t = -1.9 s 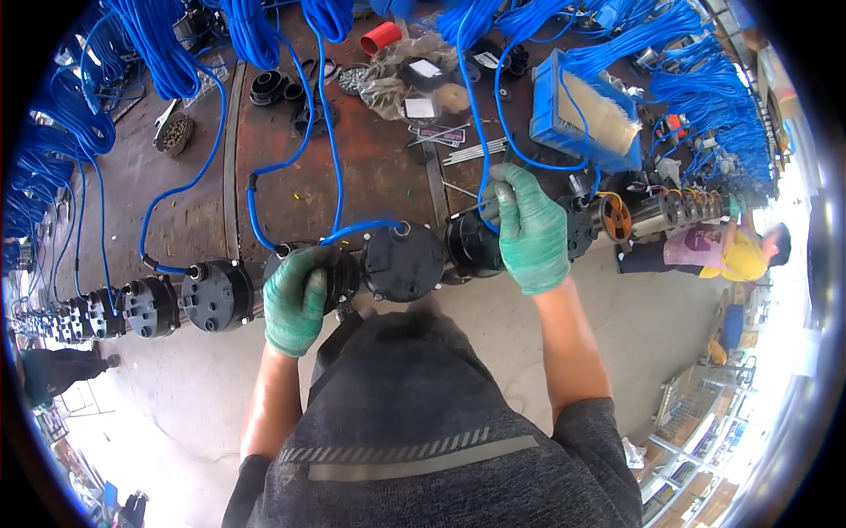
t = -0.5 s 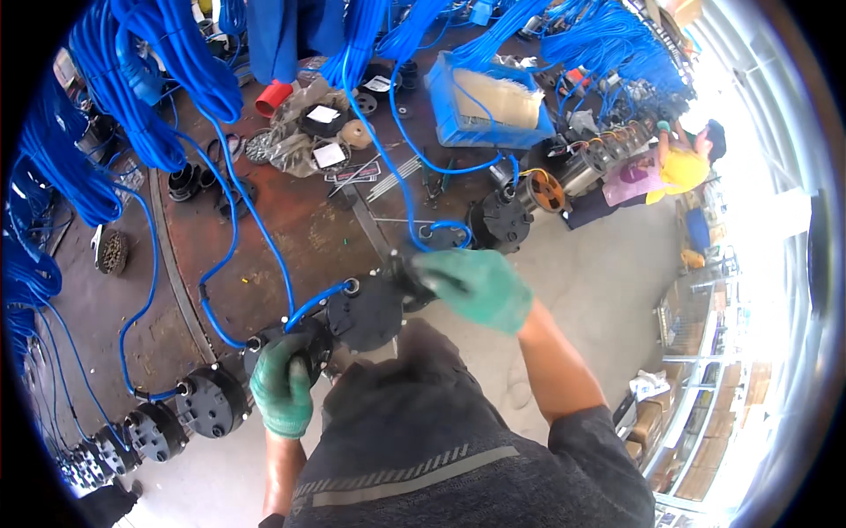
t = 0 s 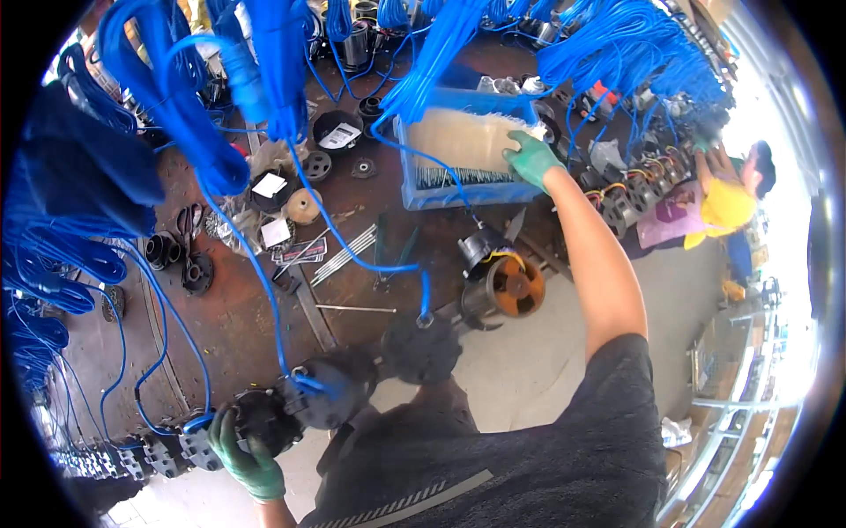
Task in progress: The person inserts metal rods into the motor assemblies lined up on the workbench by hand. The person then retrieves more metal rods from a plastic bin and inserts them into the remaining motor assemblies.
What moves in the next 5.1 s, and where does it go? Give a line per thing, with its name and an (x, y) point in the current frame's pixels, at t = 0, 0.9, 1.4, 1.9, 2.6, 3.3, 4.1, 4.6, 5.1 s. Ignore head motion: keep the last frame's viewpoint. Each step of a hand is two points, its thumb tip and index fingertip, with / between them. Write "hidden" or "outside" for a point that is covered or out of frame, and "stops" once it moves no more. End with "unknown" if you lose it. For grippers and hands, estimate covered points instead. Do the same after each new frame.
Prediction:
tan paper sheet: (465, 139) (566, 108) (512, 392) (479, 363) hidden hidden hidden hidden hidden
left hand: (253, 434)/(232, 414) (251, 418)/(230, 408) (238, 378)/(233, 360) (247, 389)/(232, 363) (266, 408)/(251, 393) (266, 417)/(248, 401) (272, 416)/(254, 400) (275, 421)/(259, 403) (296, 410)/(280, 388)
right hand: (506, 152)/(509, 131) (628, 122)/(626, 126) (529, 417)/(534, 406) (495, 372)/(497, 366) (495, 167)/(490, 164) (438, 171)/(436, 172) (439, 134)/(438, 136) (429, 152)/(413, 148) (438, 140)/(420, 129)

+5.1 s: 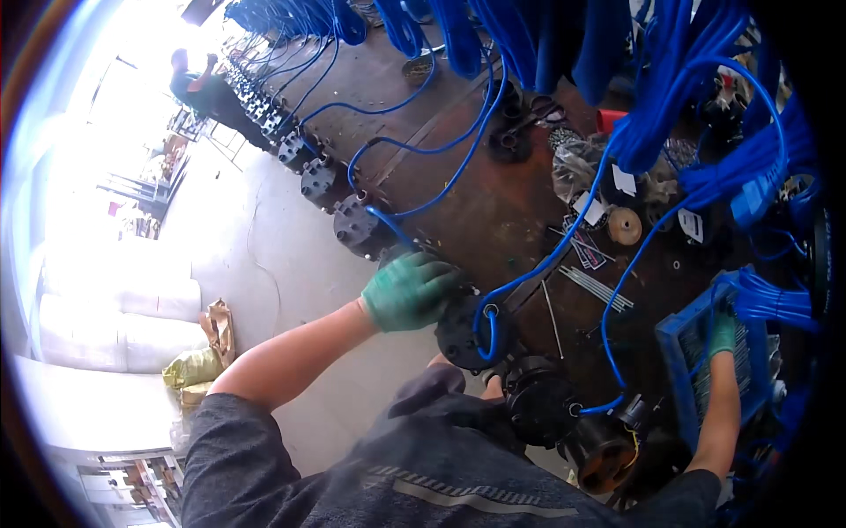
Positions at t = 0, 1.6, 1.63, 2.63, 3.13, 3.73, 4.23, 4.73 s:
bundle of metal rods: hidden (753, 405) (752, 418) (529, 402) (409, 344) (405, 339) (396, 302) (347, 302)
left hand: (440, 298)/(458, 278) (432, 279)/(442, 256) (432, 278)/(443, 255) (453, 311)/(513, 337) (401, 374)/(459, 354) (394, 426)/(435, 347) (407, 367)/(465, 316) (348, 302)/(362, 280)
right hand: (714, 308)/(718, 285) (758, 392)/(762, 387) (755, 401)/(760, 396) (462, 349)/(478, 340) (399, 380)/(399, 343) (532, 366)/(486, 297) (441, 366)/(440, 283) (393, 368)/(401, 349)

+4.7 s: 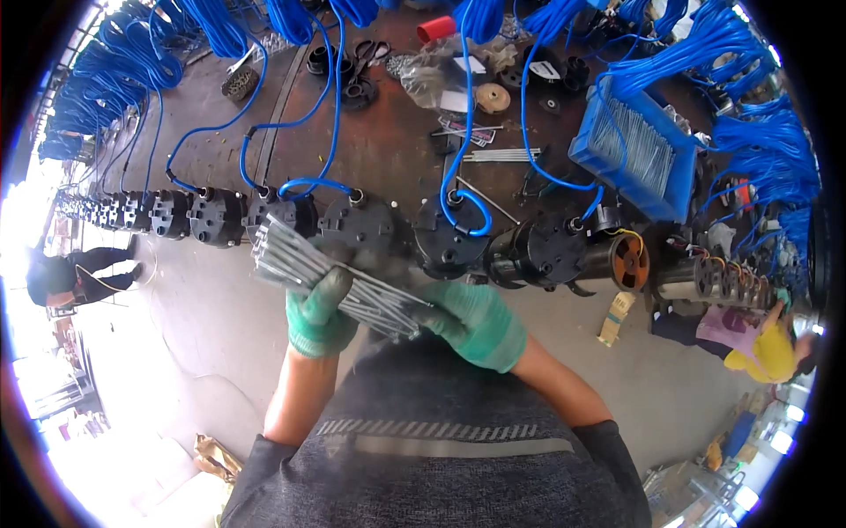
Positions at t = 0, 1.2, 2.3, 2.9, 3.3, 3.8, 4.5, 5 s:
bundle of metal rods: (338, 280) (287, 279) (355, 248) (343, 238) (346, 235) (348, 235) (351, 233) (356, 237)
long metal rod: hidden hidden (478, 209) (531, 197) (520, 195) hidden hidden hidden
left hand: (340, 278)/(338, 248) (270, 266)/(275, 238) (352, 225)/(366, 203) (322, 216)/(332, 193) (328, 212)/(339, 190) (336, 210)/(343, 193) (344, 206)/(355, 193) (355, 212)/(366, 195)
right hand: (422, 316)/(414, 293) (438, 288)/(412, 259) (546, 236)/(554, 215) (557, 192)/(557, 177) (557, 177)/(557, 161) (509, 190)/(499, 168) (409, 267)/(418, 241) (429, 256)/(433, 247)

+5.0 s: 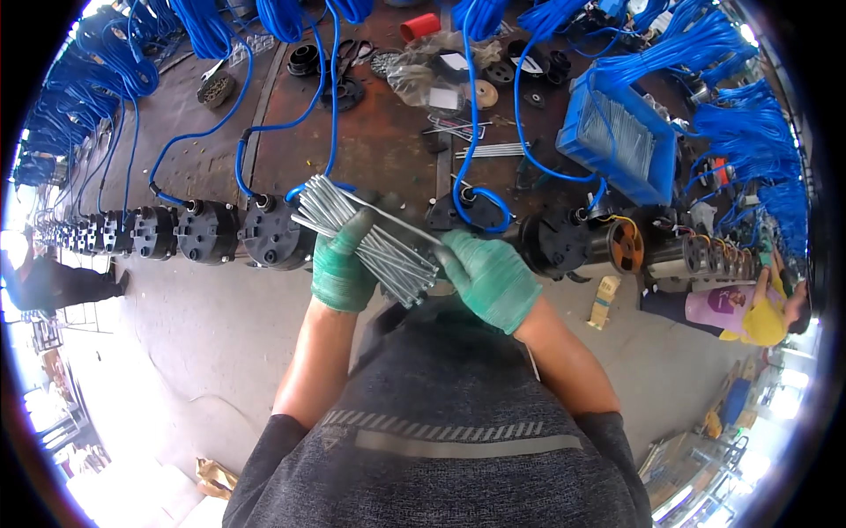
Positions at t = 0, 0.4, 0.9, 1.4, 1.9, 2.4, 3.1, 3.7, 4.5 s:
bundle of metal rods: (366, 242) (363, 241) (364, 241) (362, 242) (356, 246) (360, 243) (361, 245) (385, 249) (375, 255)
long metal rod: (390, 218) (562, 262) (519, 256) hidden hidden hidden hidden hidden hidden
long metal rod: hidden hidden hidden hidden (448, 205) (575, 198) hidden hidden hidden
long metal rod: hidden hidden hidden hidden hidden hidden hidden (401, 264) (615, 241)
left hand: (364, 215)/(372, 197) (358, 214)/(365, 191) (358, 214)/(364, 190) (356, 212)/(362, 192) (352, 222)/(365, 197) (354, 217)/(361, 191) (345, 218)/(351, 195) (380, 215)/(392, 210) (352, 206)/(367, 216)
right hand: (444, 255)/(445, 245) (637, 249)/(630, 227) (551, 254)/(549, 232) (467, 271)/(463, 247) (523, 216)/(522, 201) (612, 195)/(612, 178) (563, 207)/(554, 183) (450, 286)/(448, 262) (669, 242)/(670, 223)

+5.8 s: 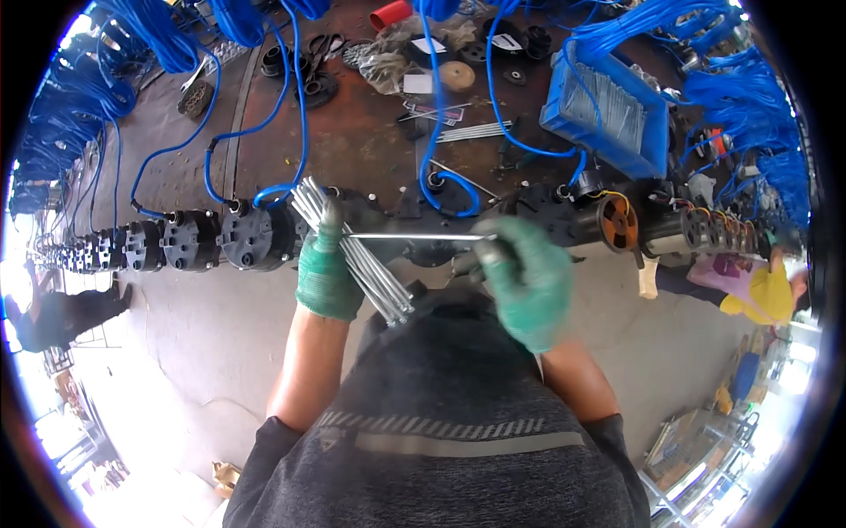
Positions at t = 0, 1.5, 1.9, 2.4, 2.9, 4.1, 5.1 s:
bundle of metal rods: (354, 253) (412, 230) (439, 217) (446, 222) (421, 217) (426, 233) (636, 136)
long metal rod: hidden hidden hidden (489, 208) (626, 216) hidden hidden
left hand: (325, 203)/(358, 206) (390, 176)/(412, 178) (434, 174)/(445, 174) (460, 184)/(444, 179) (405, 171)/(415, 164) (480, 241)/(477, 214) (595, 214)/(559, 174)
right hand: (484, 253)/(488, 231) (483, 297)/(484, 263) (495, 276)/(490, 253) (535, 247)/(541, 226) (670, 222)/(669, 210) (449, 305)/(440, 252) (652, 136)/(643, 132)

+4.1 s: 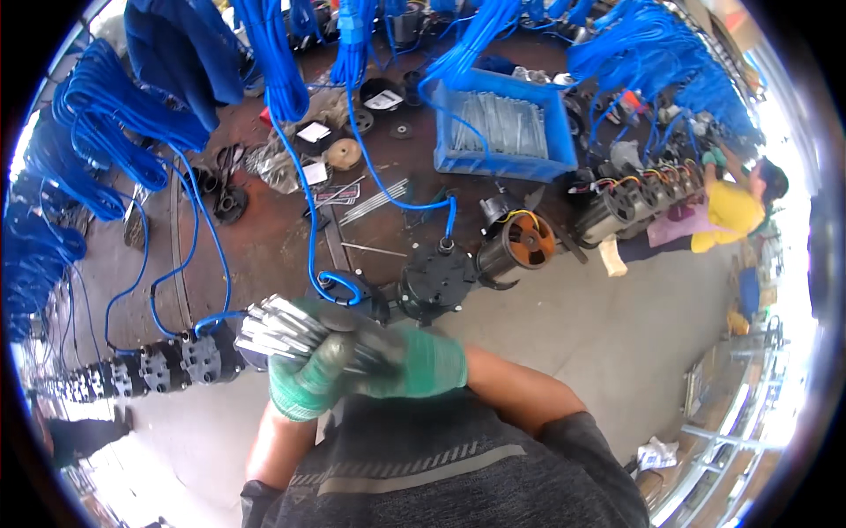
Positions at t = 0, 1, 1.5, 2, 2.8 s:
bundle of metal rods: (311, 338) (533, 141) (537, 147) hidden hidden
left hand: (333, 342)/(336, 315) (486, 251)/(442, 226) (474, 248)/(437, 240) (470, 254)/(443, 236) (465, 264)/(449, 241)
right hand: (360, 384)/(342, 342) (549, 133)/(539, 133) (542, 134)/(538, 135) (537, 138)/(527, 130) (574, 157)/(569, 158)

